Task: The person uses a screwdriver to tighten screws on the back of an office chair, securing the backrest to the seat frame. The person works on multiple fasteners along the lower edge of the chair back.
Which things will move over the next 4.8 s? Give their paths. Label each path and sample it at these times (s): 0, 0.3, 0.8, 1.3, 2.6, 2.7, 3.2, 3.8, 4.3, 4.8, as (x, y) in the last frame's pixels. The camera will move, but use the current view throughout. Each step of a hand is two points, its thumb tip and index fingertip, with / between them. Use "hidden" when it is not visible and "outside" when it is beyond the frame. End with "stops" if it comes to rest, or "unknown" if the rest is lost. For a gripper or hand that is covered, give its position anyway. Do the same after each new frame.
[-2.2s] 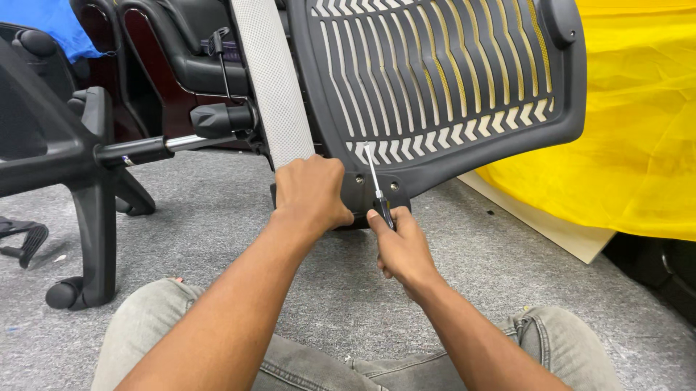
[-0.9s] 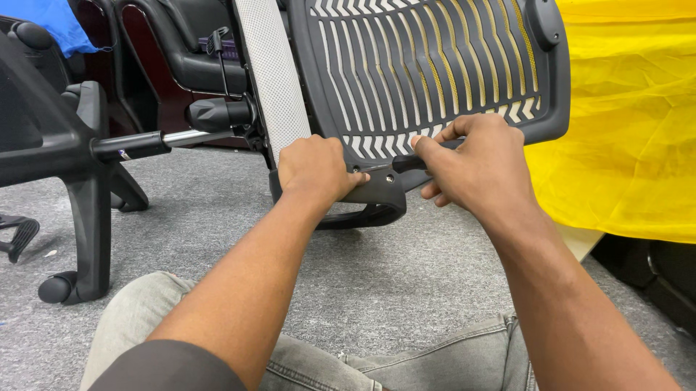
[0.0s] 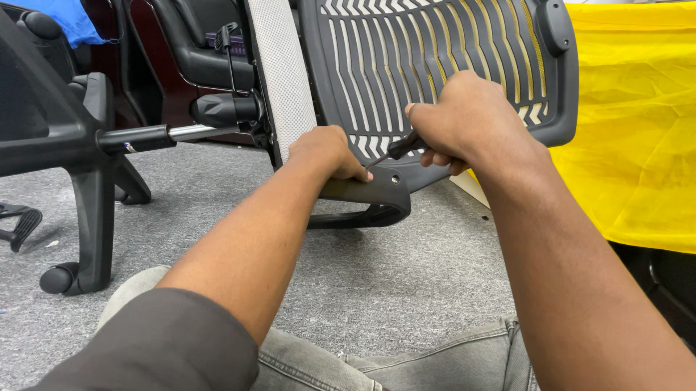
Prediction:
black-handled screwdriver: (399, 148) (403, 143) (409, 110) (406, 103) (408, 128) (411, 127) (399, 133) (411, 132) stops
right hand: (420, 112)/(435, 142) (421, 115)/(425, 131) (389, 100)/(432, 68) (389, 106)/(421, 74) (425, 108)/(433, 58) (425, 112)/(436, 65) (396, 107)/(426, 61) (417, 115)/(443, 66) (433, 115)/(434, 63) (420, 101)/(442, 58)

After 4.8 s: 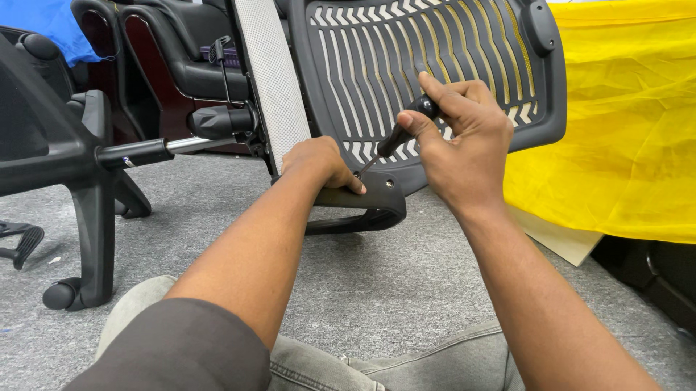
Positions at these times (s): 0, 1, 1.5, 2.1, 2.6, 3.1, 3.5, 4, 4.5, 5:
black-handled screwdriver: (393, 140) (388, 141) (390, 144) (390, 141) (399, 142) (394, 141) (396, 141) (392, 141) (398, 135) (390, 160)
right hand: (401, 115)/(418, 75) (410, 124)/(414, 75) (397, 122)/(421, 80) (392, 115)/(417, 85) (424, 117)/(436, 85) (408, 114)/(428, 81) (419, 117)/(421, 83) (402, 120)/(417, 80) (420, 101)/(428, 70) (397, 149)/(419, 148)

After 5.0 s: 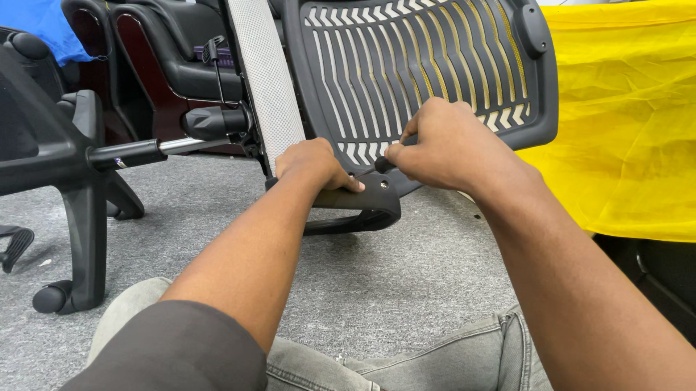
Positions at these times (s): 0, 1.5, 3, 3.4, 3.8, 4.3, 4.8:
black-handled screwdriver: (385, 164) (362, 132) (392, 147) (393, 142) (393, 145) (393, 146) (402, 157)
right hand: (392, 153)/(414, 152) (353, 103)/(369, 70) (409, 120)/(430, 105) (417, 123)/(421, 91) (411, 123)/(437, 87) (406, 125)/(428, 90) (431, 143)/(442, 107)

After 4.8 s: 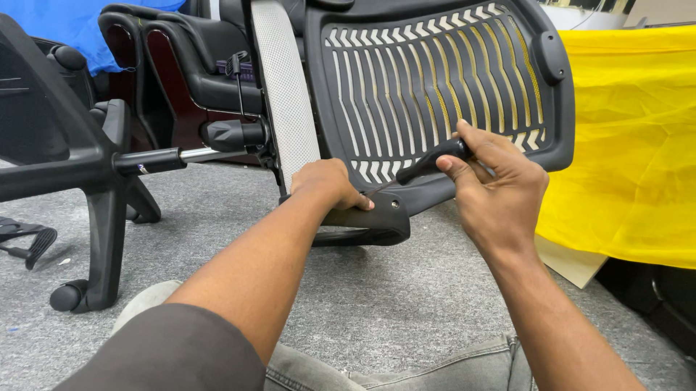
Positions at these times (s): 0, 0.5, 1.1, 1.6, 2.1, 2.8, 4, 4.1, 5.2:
black-handled screwdriver: (415, 169) (408, 170) (406, 169) (404, 168) (392, 175) (399, 172) (403, 170) (403, 170) (400, 175)
right hand: (444, 156)/(456, 121) (425, 151)/(441, 120) (419, 151)/(435, 118) (431, 161)/(426, 116) (395, 164)/(411, 127) (407, 159)/(427, 124) (427, 163)/(434, 114) (426, 164)/(432, 115) (413, 165)/(433, 125)

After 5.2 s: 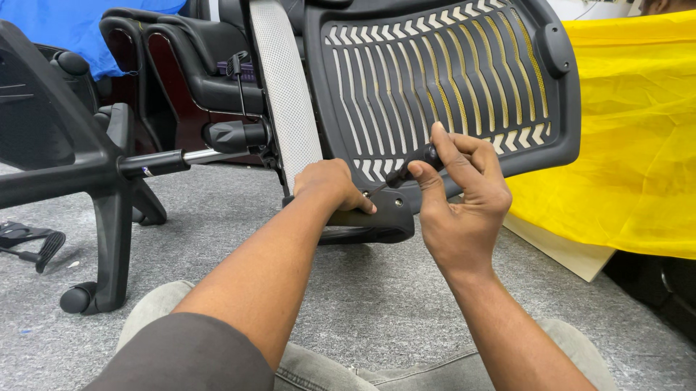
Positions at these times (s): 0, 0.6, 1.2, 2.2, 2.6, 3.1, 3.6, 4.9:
right hand: (413, 165)/(434, 125) (418, 156)/(445, 123) (407, 163)/(428, 132) (426, 162)/(433, 119) (405, 161)/(417, 130) (425, 156)/(430, 109) (420, 154)/(430, 110) (433, 155)/(438, 107)

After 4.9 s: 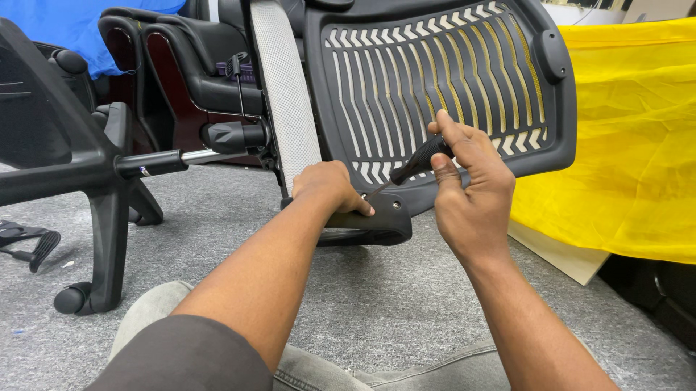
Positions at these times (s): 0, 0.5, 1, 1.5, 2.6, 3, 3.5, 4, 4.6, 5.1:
right hand: (432, 156)/(438, 110) (429, 163)/(441, 118) (409, 163)/(431, 119) (401, 164)/(424, 127) (425, 161)/(425, 128) (420, 165)/(425, 125) (402, 171)/(426, 130) (427, 164)/(436, 115) (428, 166)/(450, 132) (445, 171)/(451, 130)

